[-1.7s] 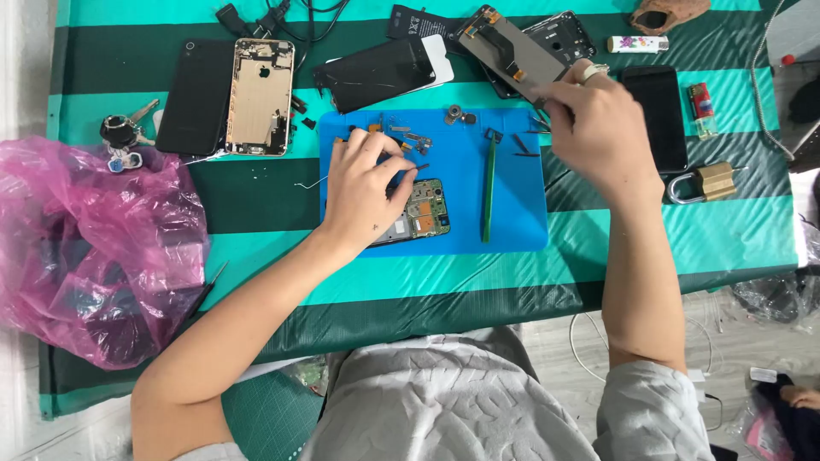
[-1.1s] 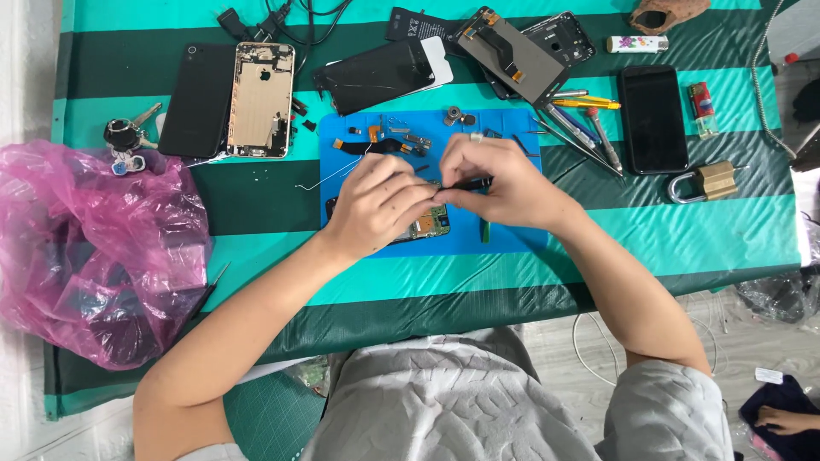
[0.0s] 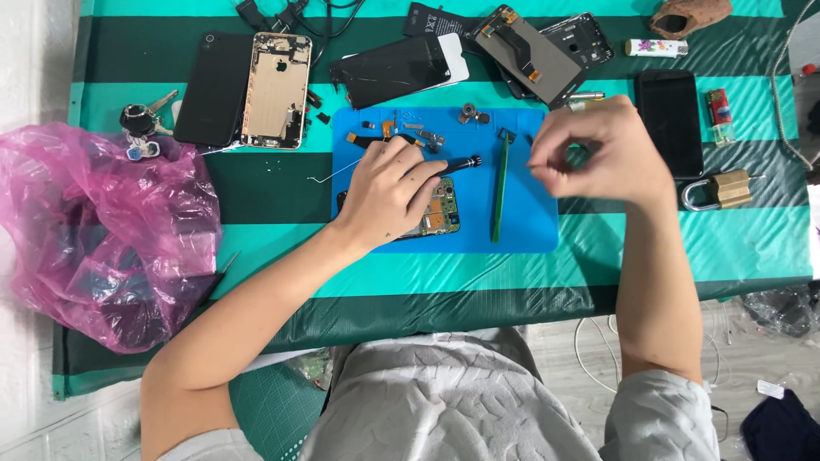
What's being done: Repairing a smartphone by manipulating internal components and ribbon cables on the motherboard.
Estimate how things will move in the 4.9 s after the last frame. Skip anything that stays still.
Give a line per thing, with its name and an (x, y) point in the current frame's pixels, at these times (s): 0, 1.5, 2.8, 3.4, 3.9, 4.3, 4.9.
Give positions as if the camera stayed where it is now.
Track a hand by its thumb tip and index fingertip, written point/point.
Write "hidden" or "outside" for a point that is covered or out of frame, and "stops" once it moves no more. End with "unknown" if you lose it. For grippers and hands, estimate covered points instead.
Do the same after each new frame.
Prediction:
black precision screwdriver handle: (454, 165) (443, 161) (431, 138) (435, 140) stops
screwdriver end cap: (475, 161) (463, 161) (459, 133) (460, 137) (462, 138) stops
small screwdriver bit: (534, 166) (492, 138) hidden hidden hidden hidden hidden
left hand: (439, 176)/(444, 163) (424, 163)/(437, 162) (400, 145)/(414, 127) (404, 148)/(416, 130) (406, 148)/(418, 129) stops
right hand: (530, 164)/(535, 168) (506, 138)/(508, 142) (575, 129)/(570, 116) (589, 151)/(587, 142) (569, 120)/(565, 123) (567, 130)/(566, 129) (569, 133)/(556, 134)

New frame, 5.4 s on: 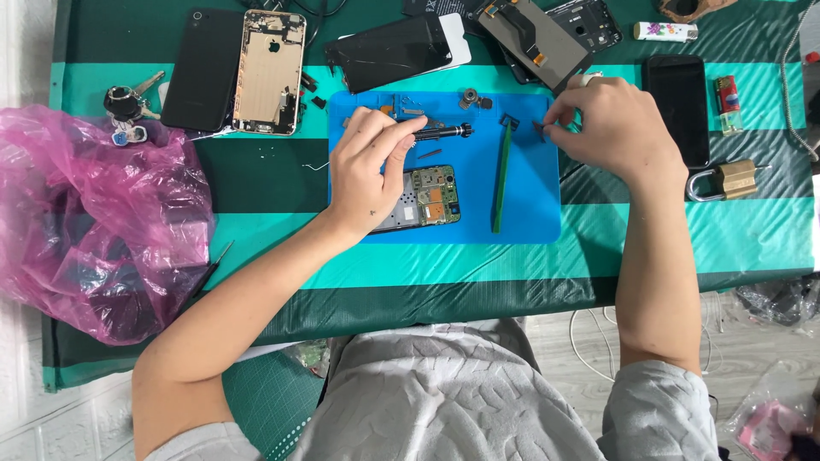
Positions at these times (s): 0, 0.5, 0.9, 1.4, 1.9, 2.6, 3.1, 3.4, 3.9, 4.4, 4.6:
black precision screwdriver handle: (441, 132) (443, 134) (441, 125) (446, 129) (448, 134) (452, 140) (443, 150) (445, 163) (437, 172) (420, 172) (421, 169)
screwdriver end cap: (466, 129) (468, 131) (471, 123) (475, 128) (479, 134) (484, 141) (469, 148) (471, 162) (458, 169) (471, 149) (475, 143)
small screwdriver bit: (542, 125) (542, 126) (539, 133) (540, 133) (522, 153) hidden hidden hidden hidden hidden hidden
left hand: (413, 139)/(423, 120) (414, 140)/(424, 120) (405, 130)/(417, 114) (410, 134)/(422, 116) (407, 133)/(430, 119) (412, 137)/(433, 125) (435, 152)/(438, 146) (447, 166)/(446, 153) (443, 175)/(429, 165) (446, 176)/(409, 174) (450, 177)/(412, 175)
right hand: (553, 125)/(552, 130) (547, 133)/(550, 126) (548, 140)/(554, 138) (549, 140)/(556, 142) (523, 155)/(528, 149) (498, 143)/(501, 113) (463, 157)/(459, 142) (460, 169)/(456, 160) (445, 176)/(436, 169) (469, 157)/(464, 150) (476, 142)/(477, 139)

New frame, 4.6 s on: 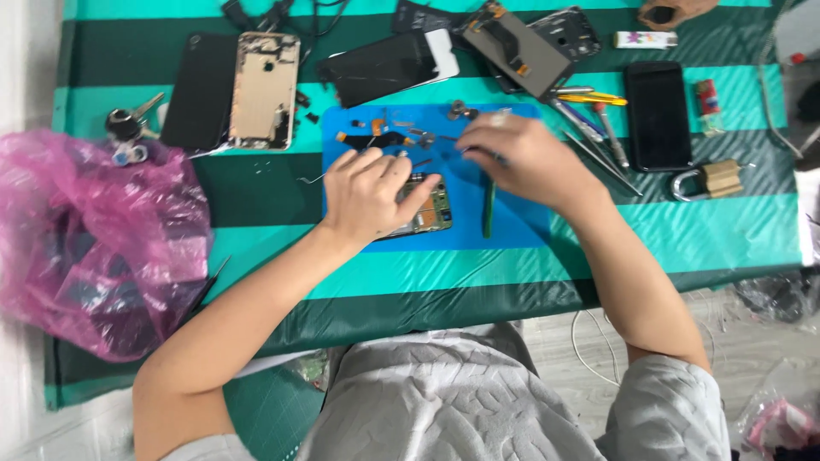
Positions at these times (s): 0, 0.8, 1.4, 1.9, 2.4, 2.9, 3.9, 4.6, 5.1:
black precision screwdriver handle: (410, 179) (407, 170) (405, 169) (405, 170) (407, 170) (404, 170) (405, 170) (426, 184) (421, 191)
small screwdriver bit: (513, 161) (513, 161) (509, 157) hidden hidden hidden (526, 160) (473, 160) (454, 160)
left hand: (438, 186)/(402, 185) (432, 171)/(407, 167) (430, 169)/(407, 169) (430, 172)/(407, 170) (430, 171)/(407, 170) (429, 171)/(407, 171) (429, 170)/(405, 171) (430, 183)/(441, 185) (441, 188)/(443, 184)
right hand: (463, 152)/(464, 149) (528, 149)/(535, 140) (515, 159)/(518, 155) (504, 168)/(517, 160) (514, 164)/(518, 161) (507, 178)/(520, 171) (531, 165)/(540, 168) (464, 165)/(472, 159) (445, 165)/(448, 164)

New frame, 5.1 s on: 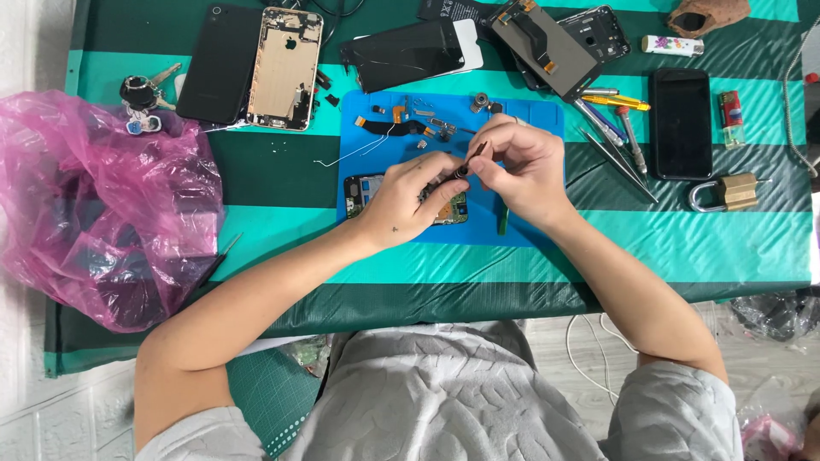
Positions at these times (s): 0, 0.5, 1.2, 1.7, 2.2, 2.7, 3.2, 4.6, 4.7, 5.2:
black precision screwdriver handle: (442, 182) (436, 179) (437, 176) (442, 169) (435, 161) (444, 159) (442, 161) (458, 171) (466, 179) (464, 175)
left hand: (463, 180)/(466, 176) (464, 174)/(464, 169) (461, 175)/(462, 170) (457, 176)/(466, 160) (452, 168)/(457, 147) (454, 171)/(451, 130) (448, 166)/(450, 148) (458, 178)/(463, 151) (463, 184)/(472, 165) (459, 182)/(467, 190)
right hand: (468, 157)/(472, 156) (461, 167)/(465, 162) (459, 166)/(460, 152) (498, 132)/(489, 127) (483, 142)/(477, 140) (474, 152)/(471, 144) (444, 196)/(450, 156) (460, 178)/(449, 167) (460, 182)/(449, 173) (458, 171)/(451, 171)

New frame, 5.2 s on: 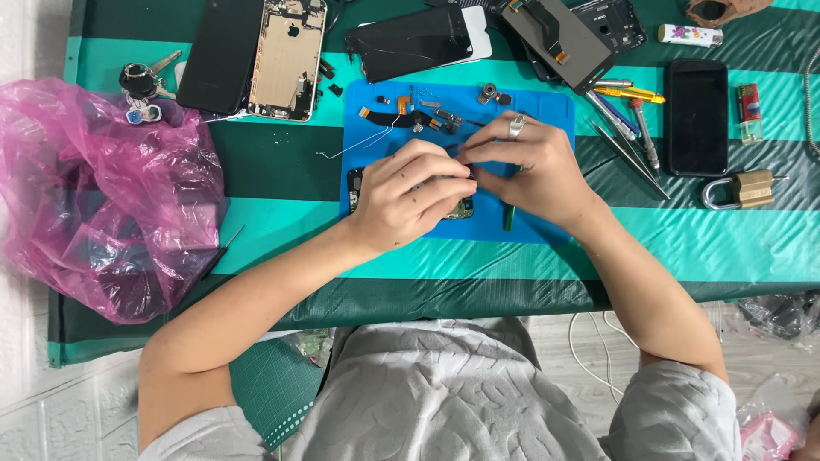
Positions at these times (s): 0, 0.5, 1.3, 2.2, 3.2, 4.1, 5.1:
black precision screwdriver handle: (470, 170) (479, 165) (470, 166) (474, 176) (488, 170) (493, 167) (441, 144)
left hand: (465, 177)/(474, 186) (446, 177)/(463, 180) (463, 185)/(474, 187) (466, 177)/(475, 169) (466, 172)/(473, 169) (462, 174)/(469, 161) (448, 146)/(461, 129)
right hand: (464, 166)/(457, 165) (481, 153)/(464, 153) (474, 156)/(460, 159) (464, 173)/(459, 172) (507, 167)/(476, 172) (505, 168)/(481, 185) (491, 145)/(488, 133)

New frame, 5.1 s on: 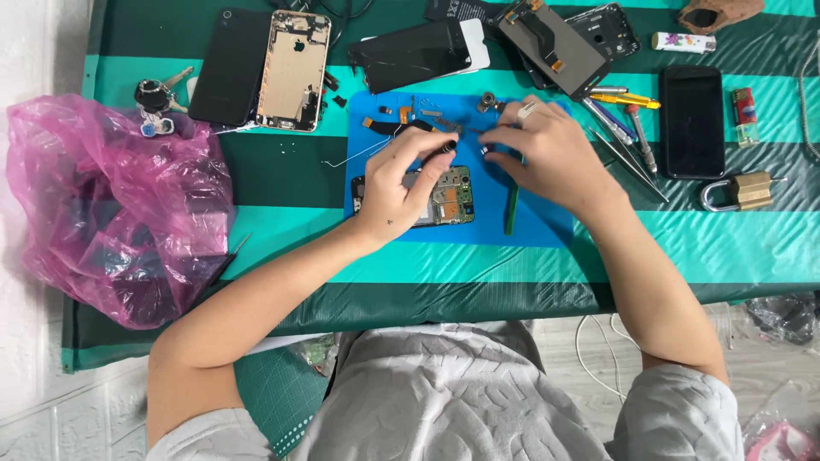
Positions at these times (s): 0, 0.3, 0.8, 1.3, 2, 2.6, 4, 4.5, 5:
black precision screwdriver handle: (441, 151) (446, 156) (447, 163) (454, 171) (474, 142) (499, 137) (487, 148) (498, 149) (493, 156)
screwdriver end cap: (486, 151) (486, 151) (467, 161) (463, 170) (498, 122) (512, 122) hidden hidden hidden
left hand: (447, 152)/(459, 136) (452, 160)/(468, 144) (458, 165)/(468, 153) (458, 169)/(462, 164) (452, 165)/(451, 132) (443, 163)/(449, 157) (454, 164)/(452, 144) (456, 162)/(455, 163) (447, 158)/(453, 161)
right hand: (490, 152)/(487, 140) (481, 160)/(480, 146) (473, 172)/(471, 159) (467, 175)/(463, 170) (502, 121)/(499, 103) (492, 132)/(495, 111) (474, 152)/(475, 149) (481, 155)/(477, 145) (471, 160)/(466, 159)

